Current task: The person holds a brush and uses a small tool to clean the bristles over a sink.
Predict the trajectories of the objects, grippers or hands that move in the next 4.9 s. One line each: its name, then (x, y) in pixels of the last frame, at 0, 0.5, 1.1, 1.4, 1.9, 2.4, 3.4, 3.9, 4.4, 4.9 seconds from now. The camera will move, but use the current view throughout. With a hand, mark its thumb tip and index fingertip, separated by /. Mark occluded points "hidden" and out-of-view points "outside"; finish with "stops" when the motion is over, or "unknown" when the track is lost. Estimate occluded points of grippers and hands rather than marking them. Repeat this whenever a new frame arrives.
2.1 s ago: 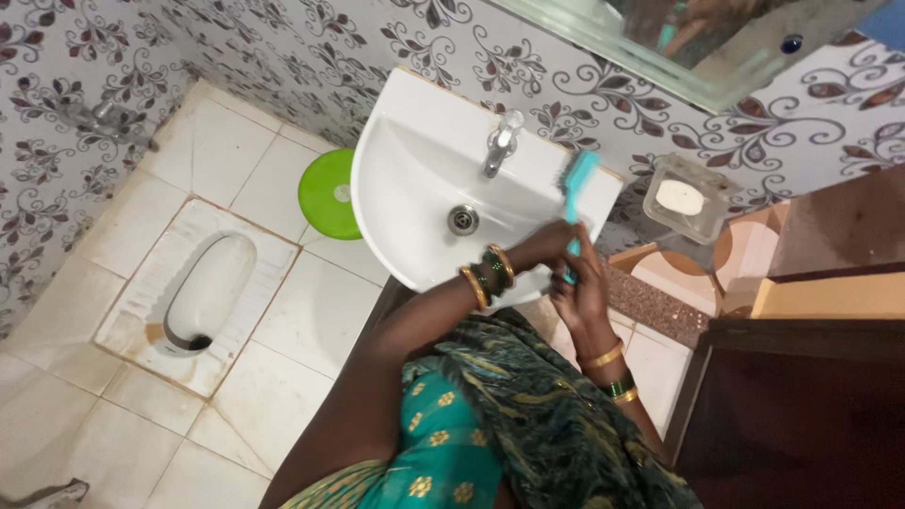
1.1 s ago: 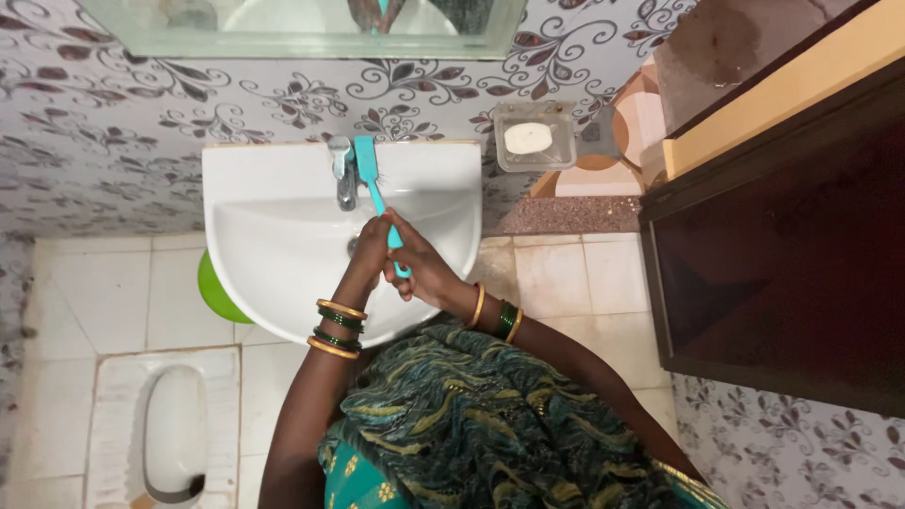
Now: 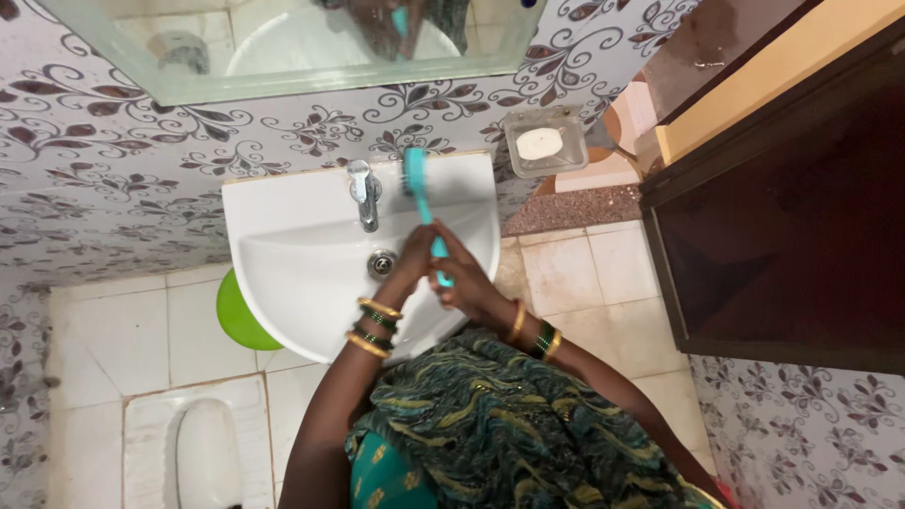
turquoise scrub brush: (426, 215) (446, 213) (513, 232) (443, 221) (469, 221) (481, 221) (494, 225) (489, 207) (501, 220) (498, 226)
left hand: (435, 227)/(444, 232) (451, 225)/(460, 234) (517, 235)/(518, 253) (467, 244)/(465, 240) (486, 221)/(498, 238) (479, 237)/(474, 231) (506, 237)/(507, 218) (499, 224)/(504, 211) (509, 234)/(512, 219) (508, 236)/(511, 223)
right hand: (433, 263)/(430, 225) (457, 256)/(459, 220) (509, 266)/(514, 232) (451, 266)/(450, 230) (483, 255)/(466, 223) (501, 253)/(497, 236) (496, 248)/(493, 239) (494, 238)/(491, 227) (512, 236)/(507, 229) (499, 251)/(502, 242)

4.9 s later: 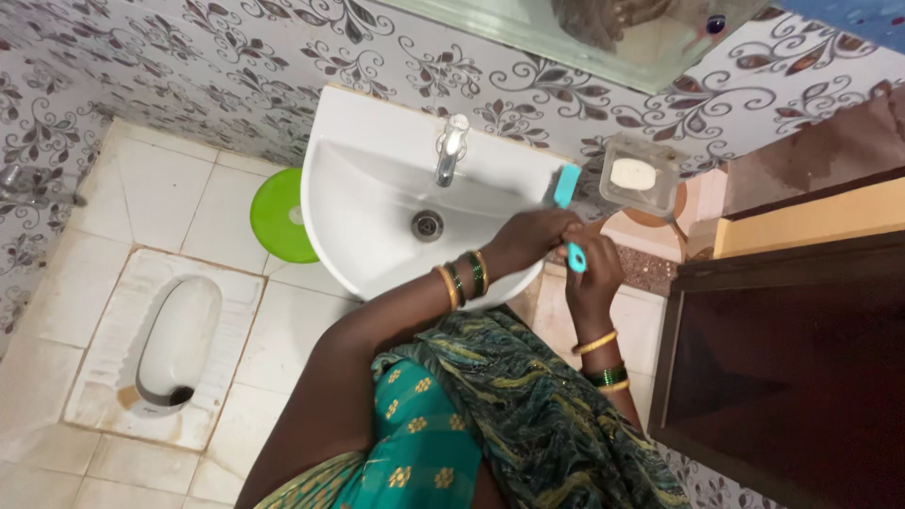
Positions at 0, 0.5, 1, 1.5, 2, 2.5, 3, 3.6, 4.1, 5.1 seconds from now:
turquoise scrub brush: (568, 219) (564, 197) (534, 201) (525, 198) (528, 180) (525, 176) (521, 192) (527, 188) (529, 168) (527, 202)
left hand: (571, 234)/(578, 223) (572, 216)/(574, 210) (539, 212)/(541, 205) (532, 202)/(534, 198) (534, 191)/(537, 184) (536, 189)/(536, 182) (531, 200)/(532, 193) (532, 198)/(541, 187) (531, 191)/(540, 184) (531, 213)/(537, 208)
right hand: (562, 241)/(569, 234) (568, 223)/(572, 212) (542, 224)/(546, 212) (532, 226)/(534, 213) (541, 206)/(540, 198) (534, 201)/(537, 190) (527, 214)/(528, 201) (531, 212)/(528, 198) (527, 199)/(528, 180) (524, 230)/(528, 216)

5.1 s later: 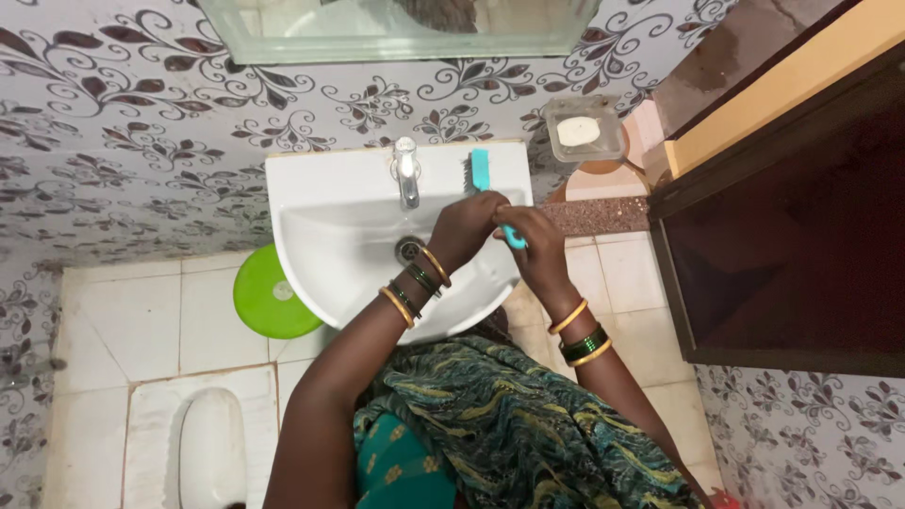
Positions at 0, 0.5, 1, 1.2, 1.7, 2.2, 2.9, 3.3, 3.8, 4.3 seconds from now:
turquoise scrub brush: (492, 202) (496, 196) (499, 179) (508, 207) (523, 198) (530, 179) (537, 235) (541, 235) (536, 255) (529, 247)
left hand: (500, 210)/(504, 203) (503, 207)/(508, 199) (511, 192)/(514, 188) (515, 215)/(522, 205) (530, 207)/(535, 196) (540, 195)/(543, 186) (543, 247)/(550, 234) (546, 250)/(551, 240) (540, 264)/(548, 253) (532, 261)/(541, 247)
right hand: (500, 230)/(498, 216) (506, 224)/(501, 208) (510, 206)/(504, 190) (510, 233)/(513, 219) (515, 216)/(528, 218) (533, 196)/(542, 194) (539, 256)/(548, 256) (549, 254)/(556, 254) (530, 278)/(544, 276) (519, 268)/(531, 262)

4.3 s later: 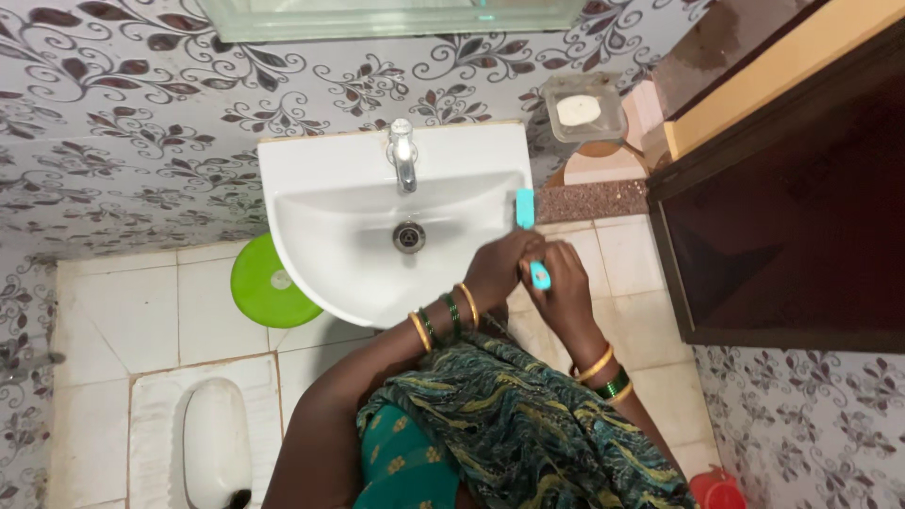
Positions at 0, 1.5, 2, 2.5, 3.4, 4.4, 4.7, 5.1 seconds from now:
turquoise scrub brush: (529, 242) (532, 287) (538, 282) (538, 262) (533, 267) (557, 293) (549, 233) (577, 252)
left hand: (532, 255)/(540, 242) (534, 305)/(543, 294) (543, 298)/(548, 292) (543, 276)/(546, 273) (537, 290)/(540, 283) (567, 318)/(565, 311) (566, 252)/(566, 247) (593, 264)/(592, 257)
right hand: (520, 263)/(532, 258) (539, 319)/(533, 308) (549, 313)/(544, 297) (546, 297)/(545, 283) (541, 308)/(540, 300) (567, 353)/(572, 343) (575, 274)/(576, 270) (607, 285)/(603, 278)

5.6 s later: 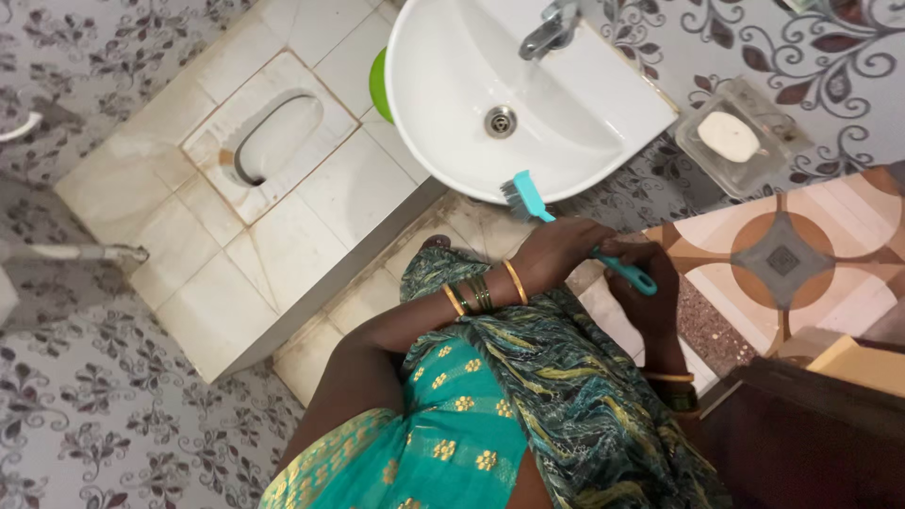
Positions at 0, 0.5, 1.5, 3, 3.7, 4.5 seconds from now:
turquoise scrub brush: (577, 238) (521, 207) (408, 145) (379, 71) (377, 20) outside
left hand: (589, 251)/(611, 235) (541, 214)/(554, 189) (416, 155)/(428, 124) (391, 92)/(401, 72) (385, 48)/(399, 30) outside
right hand: (608, 270)/(621, 262) (557, 228)/(567, 220) (427, 172)/(427, 158) (389, 115)/(383, 93) (374, 62)/(365, 41) outside

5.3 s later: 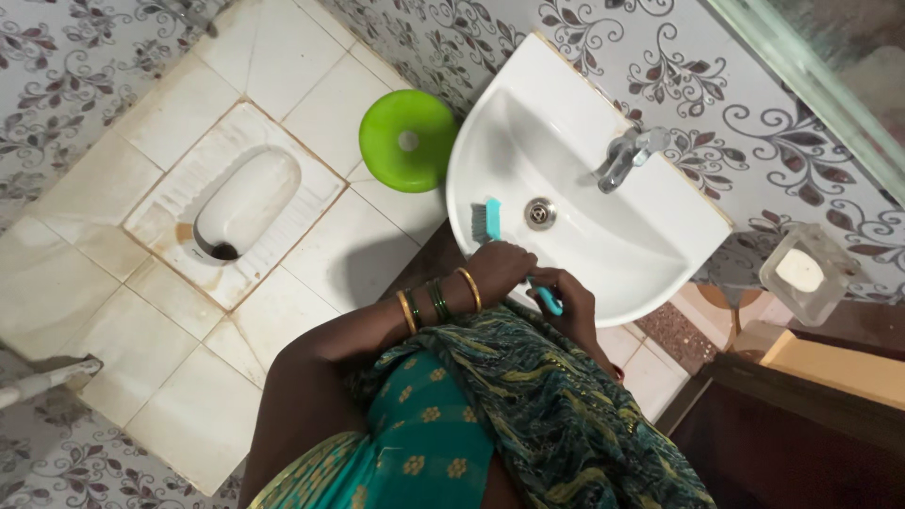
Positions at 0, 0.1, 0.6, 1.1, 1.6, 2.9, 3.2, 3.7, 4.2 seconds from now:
turquoise scrub brush: (515, 260) (518, 257) (529, 271) (538, 260) (548, 256) (600, 286) (586, 291) (584, 285) (584, 292)
left hand: (525, 272)/(524, 268) (530, 269)/(527, 265) (540, 283)/(544, 276) (540, 270)/(539, 265) (550, 271)/(549, 262) (595, 294)/(600, 282) (583, 299)/(584, 290) stops
right hand: (528, 293)/(536, 280) (529, 286)/(536, 271) (541, 306)/(548, 287) (550, 281)/(552, 271) (561, 280)/(564, 268) (616, 313)/(618, 304) (603, 319)/(609, 307) stops

